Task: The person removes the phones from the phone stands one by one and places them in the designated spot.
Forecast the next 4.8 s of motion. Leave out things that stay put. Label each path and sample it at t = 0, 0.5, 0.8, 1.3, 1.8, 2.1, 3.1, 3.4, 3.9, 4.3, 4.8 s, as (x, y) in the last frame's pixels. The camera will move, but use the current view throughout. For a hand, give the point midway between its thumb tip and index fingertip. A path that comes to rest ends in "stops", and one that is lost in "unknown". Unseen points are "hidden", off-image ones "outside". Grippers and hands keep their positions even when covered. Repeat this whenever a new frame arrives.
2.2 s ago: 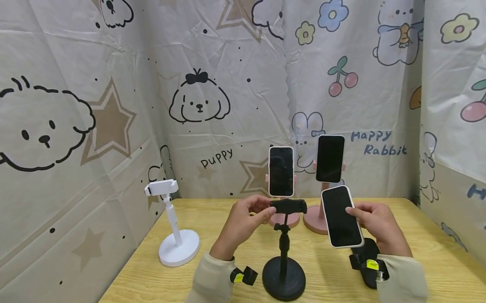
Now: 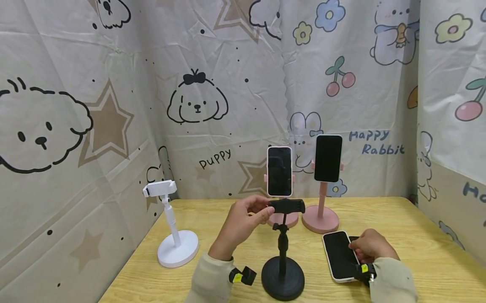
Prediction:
black phone stand: (283, 247) (283, 248) (283, 248) (282, 247) (282, 249) (282, 248) (282, 248) (281, 243) (269, 227) (249, 217) (222, 218)
left hand: (266, 204) (265, 205) (266, 205) (266, 205) (270, 217) (276, 229) (278, 241) (274, 234) (265, 216) (244, 206) (218, 206)
right hand: (345, 243) (345, 246) (346, 248) (345, 248) (324, 232) (299, 233) (278, 241) (275, 234) (266, 220) (269, 221) (271, 224)

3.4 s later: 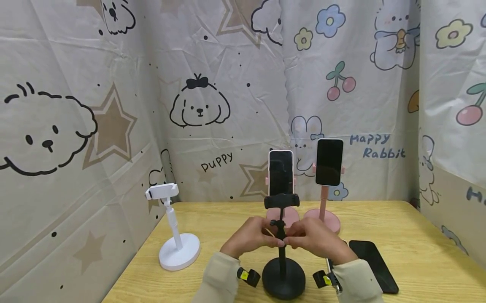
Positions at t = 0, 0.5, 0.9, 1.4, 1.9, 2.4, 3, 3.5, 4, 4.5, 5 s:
black phone stand: (283, 246) (271, 229) (251, 219) (224, 220) (212, 224) stops
left hand: (276, 236) (266, 219) (246, 209) (220, 209) (209, 214) (208, 216) (207, 213) (192, 192) (211, 184) (244, 182) (249, 177)
right hand: (277, 237) (268, 223) (271, 223) (273, 226) (275, 225) (277, 226) (277, 227) (279, 225) (282, 219) (292, 200) (293, 191)

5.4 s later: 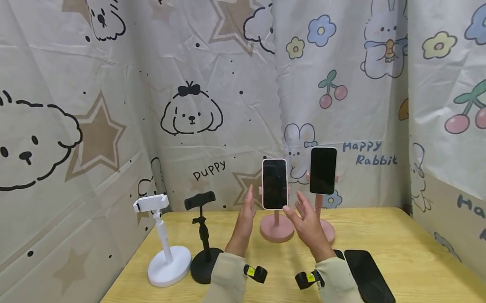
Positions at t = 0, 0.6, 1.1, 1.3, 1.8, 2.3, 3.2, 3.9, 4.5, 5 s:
phone in pink case: (275, 183) (275, 183) (274, 184) (274, 184) (275, 185) (274, 191) (276, 207) (276, 215) (276, 218) (277, 221)
short pink phone stand: (276, 216) (276, 216) (276, 216) (276, 216) (276, 219) (276, 225) (276, 243) (276, 250) (277, 258) (277, 261)
left hand: (246, 187) (252, 189) (252, 190) (253, 190) (251, 190) (250, 192) (256, 209) (258, 220) (257, 224) (257, 227)
right hand: (284, 197) (279, 199) (277, 199) (278, 199) (280, 200) (284, 201) (281, 208) (279, 217) (279, 220) (279, 224)

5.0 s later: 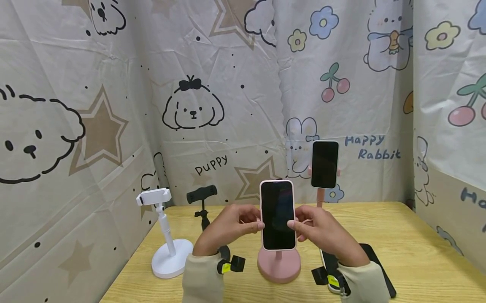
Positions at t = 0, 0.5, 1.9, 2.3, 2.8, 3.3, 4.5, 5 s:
right hand: (281, 217) (280, 218) (277, 201) (278, 200) (279, 203) (280, 202) (285, 207) (281, 206)

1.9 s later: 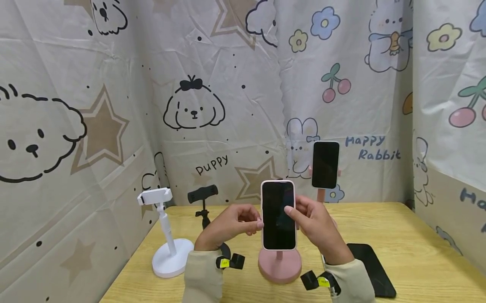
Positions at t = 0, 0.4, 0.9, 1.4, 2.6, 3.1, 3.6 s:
right hand: (278, 201) (278, 200) (280, 203) (281, 202) (286, 207) (282, 206) (286, 202)

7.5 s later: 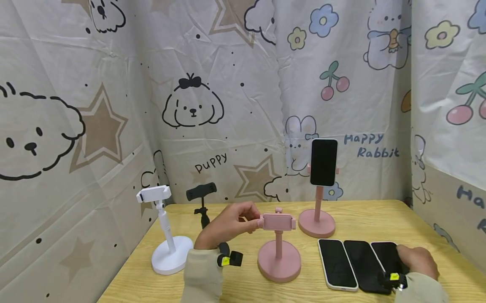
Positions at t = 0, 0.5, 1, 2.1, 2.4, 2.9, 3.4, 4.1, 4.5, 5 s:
short pink phone stand: (279, 244) (279, 244) (279, 244) (279, 243) (278, 243) (278, 244) (265, 237) (252, 232) (249, 231) (248, 230)
left hand: (256, 219) (256, 219) (257, 218) (257, 217) (258, 219) (256, 219) (244, 214) (232, 209) (227, 208) (225, 207)

